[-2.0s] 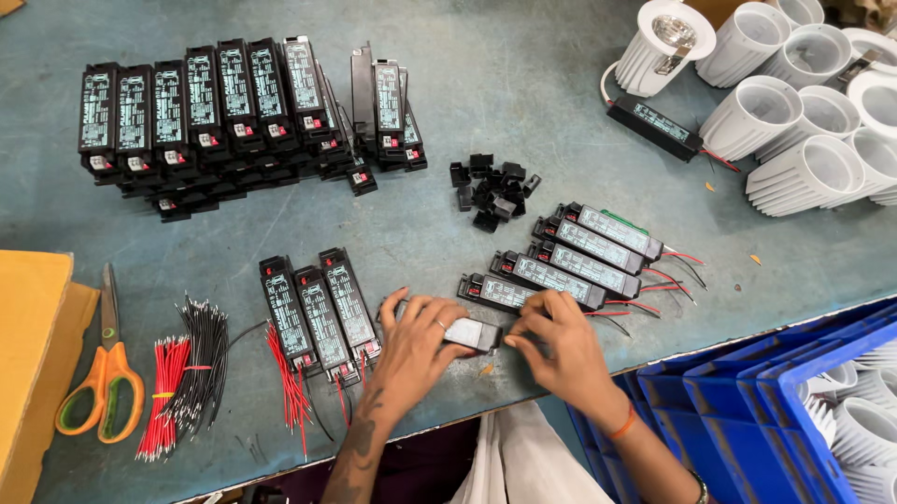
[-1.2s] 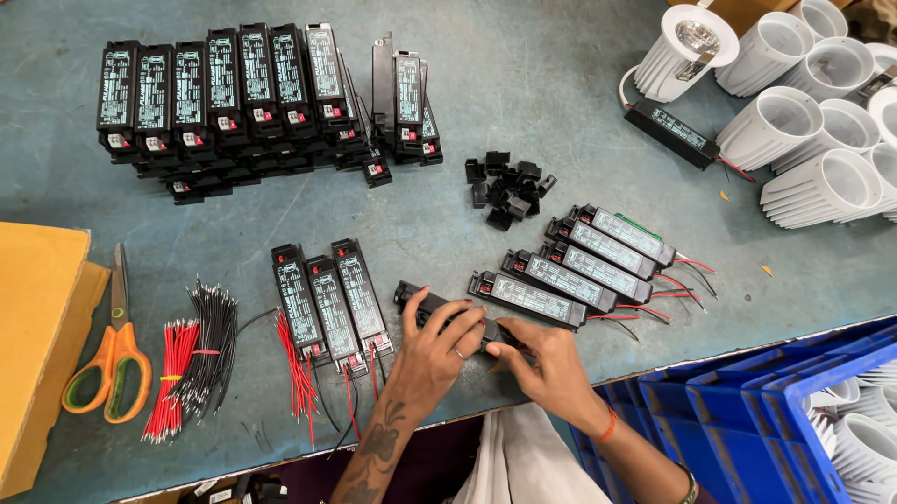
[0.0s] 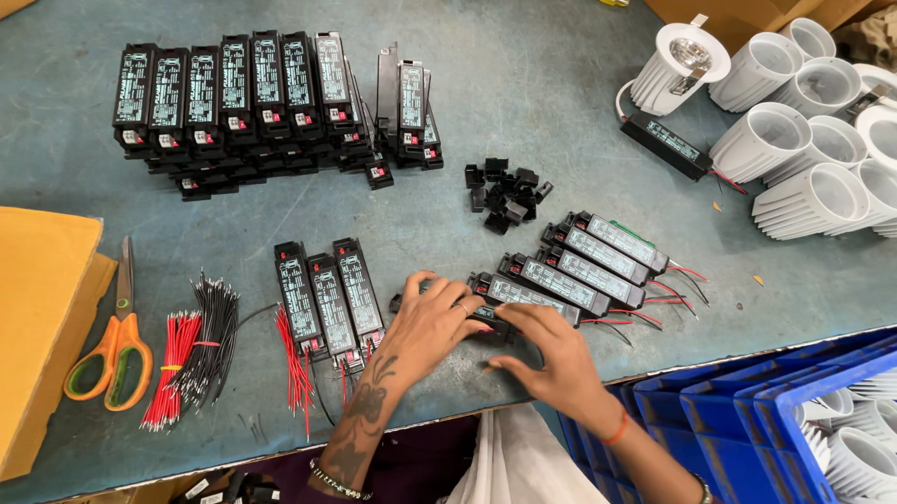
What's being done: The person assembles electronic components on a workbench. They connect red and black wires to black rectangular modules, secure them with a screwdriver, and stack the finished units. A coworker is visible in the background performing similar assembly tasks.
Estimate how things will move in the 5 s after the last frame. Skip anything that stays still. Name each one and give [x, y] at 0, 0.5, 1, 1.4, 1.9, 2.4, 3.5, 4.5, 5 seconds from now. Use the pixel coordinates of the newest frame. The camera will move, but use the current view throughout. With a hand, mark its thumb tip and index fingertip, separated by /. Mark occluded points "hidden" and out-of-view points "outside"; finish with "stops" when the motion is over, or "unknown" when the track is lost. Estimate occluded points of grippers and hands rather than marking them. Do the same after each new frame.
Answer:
black LED driver module with wires: [451, 314] [450, 309] [449, 302] [446, 303] [445, 308] [442, 312] [444, 330] [449, 327] [467, 340]
black plastic end cap: [502, 326] [498, 321] [494, 309] [491, 309] [496, 320] [494, 323] [485, 346] [496, 337] [515, 355]
left hand: [485, 332]/[478, 303] [482, 313]/[474, 300] [462, 296]/[468, 295] [459, 292]/[465, 298] [458, 306]/[468, 299] [459, 302]/[466, 302] [464, 354]/[457, 320] [478, 343]/[478, 318] [490, 368]/[504, 329]
right hand: [496, 363]/[504, 313] [493, 335]/[503, 304] [520, 325]/[525, 310] [517, 311]/[521, 301] [492, 347]/[495, 305] [490, 337]/[494, 308] [516, 360]/[508, 337] [483, 354]/[486, 321] [523, 390]/[525, 368]

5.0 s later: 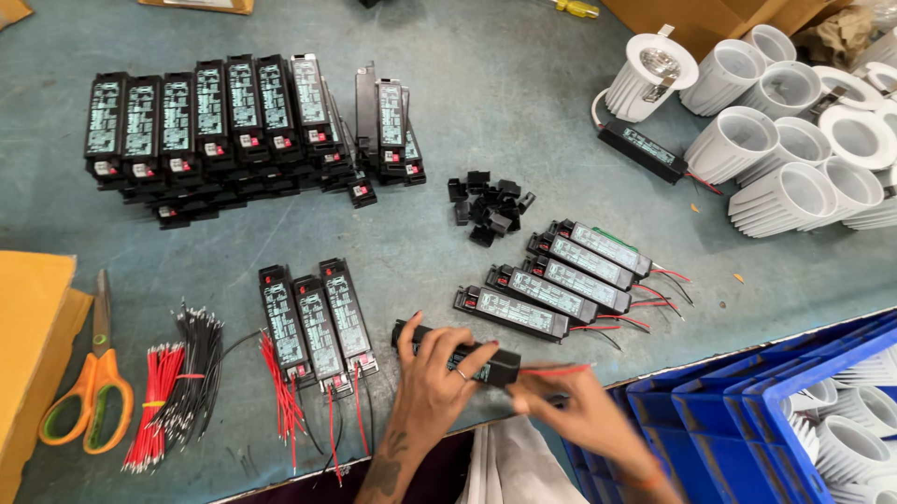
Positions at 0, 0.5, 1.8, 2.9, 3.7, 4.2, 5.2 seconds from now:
black LED driver module with wires: [457, 354] [476, 346] [471, 350] [488, 313] outside outside hidden
bunch of black LED driver modules with wires: [566, 281] [566, 281] [566, 281] [595, 256] outside outside outside
small green screwdriver: [615, 239] [615, 239] [699, 249] hidden hidden hidden hidden
black plastic end cap: [505, 368] [526, 362] hidden hidden hidden hidden hidden
left hand: [481, 383]/[493, 343] [517, 382]/[521, 346] [557, 376]/[566, 355] [462, 282]/[473, 260] outside outside outside
right hand: [514, 404]/[515, 381] [625, 319]/[657, 248] [655, 261]/[651, 245] [652, 226]/[656, 220] outside outside outside

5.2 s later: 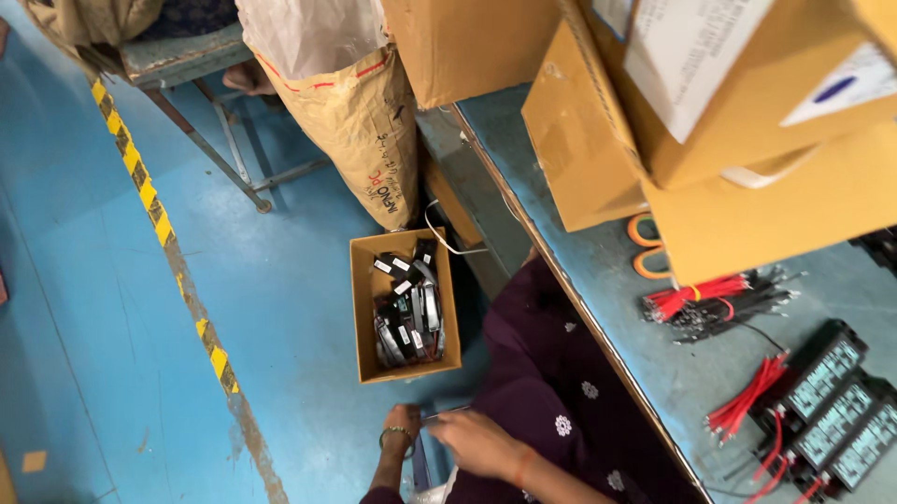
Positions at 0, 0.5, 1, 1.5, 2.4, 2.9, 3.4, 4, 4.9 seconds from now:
black LED driver module with wires: [813, 375] [813, 375] [813, 375] [813, 375] outside outside outside outside outside
black LED driver module with wires: [837, 417] [837, 417] [837, 417] [837, 417] outside outside outside stops
black LED driver module with wires: [863, 442] [863, 442] [863, 442] [863, 442] outside outside outside outside outside
left hand: [422, 408]/[422, 404] [430, 396]/[432, 379] [496, 404]/[510, 388] outside/[579, 503] outside outside outside outside outside
right hand: [445, 440]/[431, 432] outside outside/[824, 491] outside [860, 470]/[867, 431] outside outside outside outside

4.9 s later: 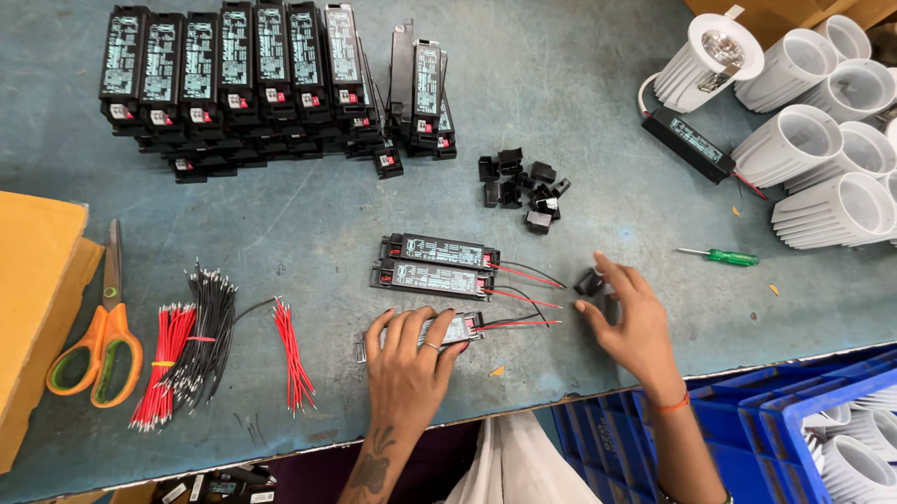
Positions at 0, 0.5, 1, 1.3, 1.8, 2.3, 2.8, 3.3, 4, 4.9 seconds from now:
black LED driver module with wires: [419, 335] [423, 333] [422, 336] [420, 339] [421, 342] [426, 343] [433, 346] [434, 341] [432, 348] [430, 354]
black plastic end cap: [590, 281] [526, 332] [481, 328] [477, 331] [476, 333] [478, 336] [485, 348] [487, 348] [483, 346] [482, 355]
left hand: [463, 343]/[448, 312] [466, 345]/[452, 308] [469, 347]/[453, 310] [469, 349]/[452, 313] [468, 351]/[452, 317] [469, 356]/[453, 319] [477, 365]/[459, 326] [476, 364]/[463, 325] [482, 363]/[460, 325] [469, 369]/[461, 337]
right hand: [578, 304]/[594, 258] [530, 351]/[526, 305] [487, 348]/[478, 313] [488, 351]/[473, 314] [486, 353]/[474, 321] [492, 333]/[486, 307] [593, 296]/[581, 353] [510, 350]/[506, 340] [473, 283]/[493, 324] [488, 336]/[501, 316]

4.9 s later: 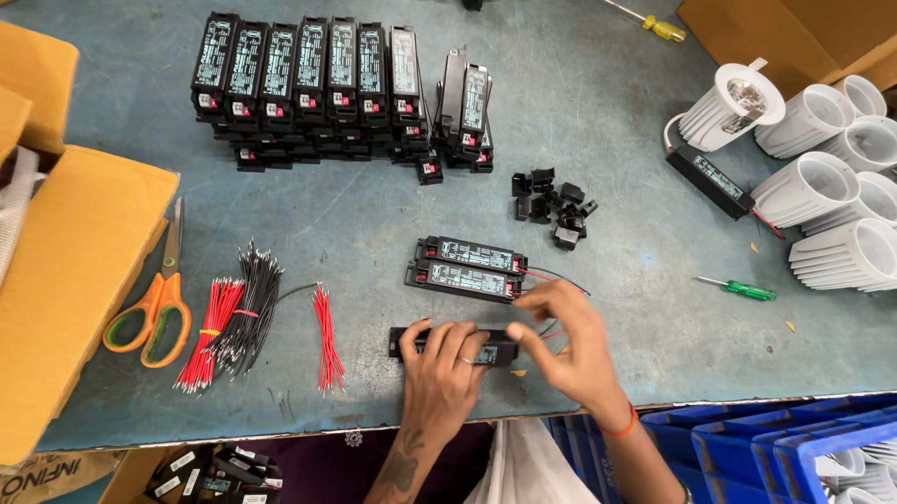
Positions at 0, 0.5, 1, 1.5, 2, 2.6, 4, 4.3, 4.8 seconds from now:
black LED driver module with wires: [464, 280] [464, 280] [464, 280] [452, 291] [452, 307] [454, 315] [451, 313] [453, 310] [458, 309]
black plastic end cap: [505, 347] [509, 347] [501, 367] stops
black plastic end cap: [565, 238] [565, 238] [565, 238] [578, 254] [583, 265] [508, 319] [501, 316] stops
black plastic end cap: hidden hidden [568, 221] [585, 234] stops
left hand: [489, 364]/[484, 331] [480, 356]/[486, 347] [492, 330]/[480, 296] [477, 313]/[466, 270] [482, 328]/[471, 289] [485, 331]/[471, 301] [486, 330]/[475, 293] stops
right hand: [512, 329]/[525, 312] [496, 366]/[498, 335] [572, 254]/[571, 237] [581, 271]/[574, 244] [573, 277]/[586, 253] [507, 334]/[509, 299] [502, 334]/[499, 294] [524, 324]/[520, 312] [539, 299]/[544, 283]

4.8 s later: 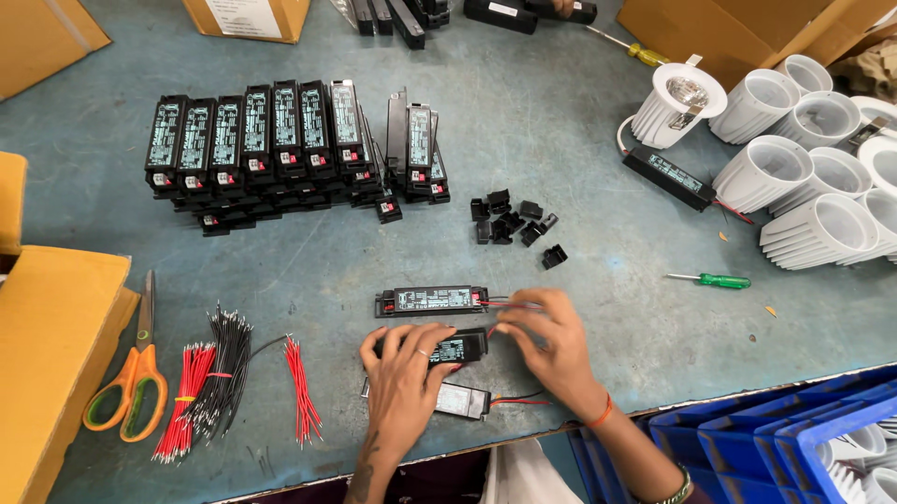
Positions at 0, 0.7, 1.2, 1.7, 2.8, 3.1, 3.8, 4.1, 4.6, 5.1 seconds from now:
black plastic end cap: [474, 344] [461, 328] [461, 330] [464, 343] [470, 354] stops
black plastic end cap: [554, 256] [554, 256] [554, 256] [554, 256] [552, 269] [549, 277] [470, 313] [474, 312] stops
left hand: [453, 362]/[447, 329] [445, 357]/[433, 326] [444, 358]/[434, 329] [443, 364]/[438, 341] [453, 322]/[450, 282] [451, 320]/[449, 290] [451, 321]/[446, 294] stops
right hand: [505, 327]/[507, 312] [459, 341]/[452, 321] [456, 342]/[450, 326] [451, 358]/[446, 330] [541, 272]/[547, 253] [545, 288]/[562, 271] [470, 333]/[464, 298] [472, 332]/[470, 296] [476, 326]/[474, 293] [476, 324]/[468, 299]

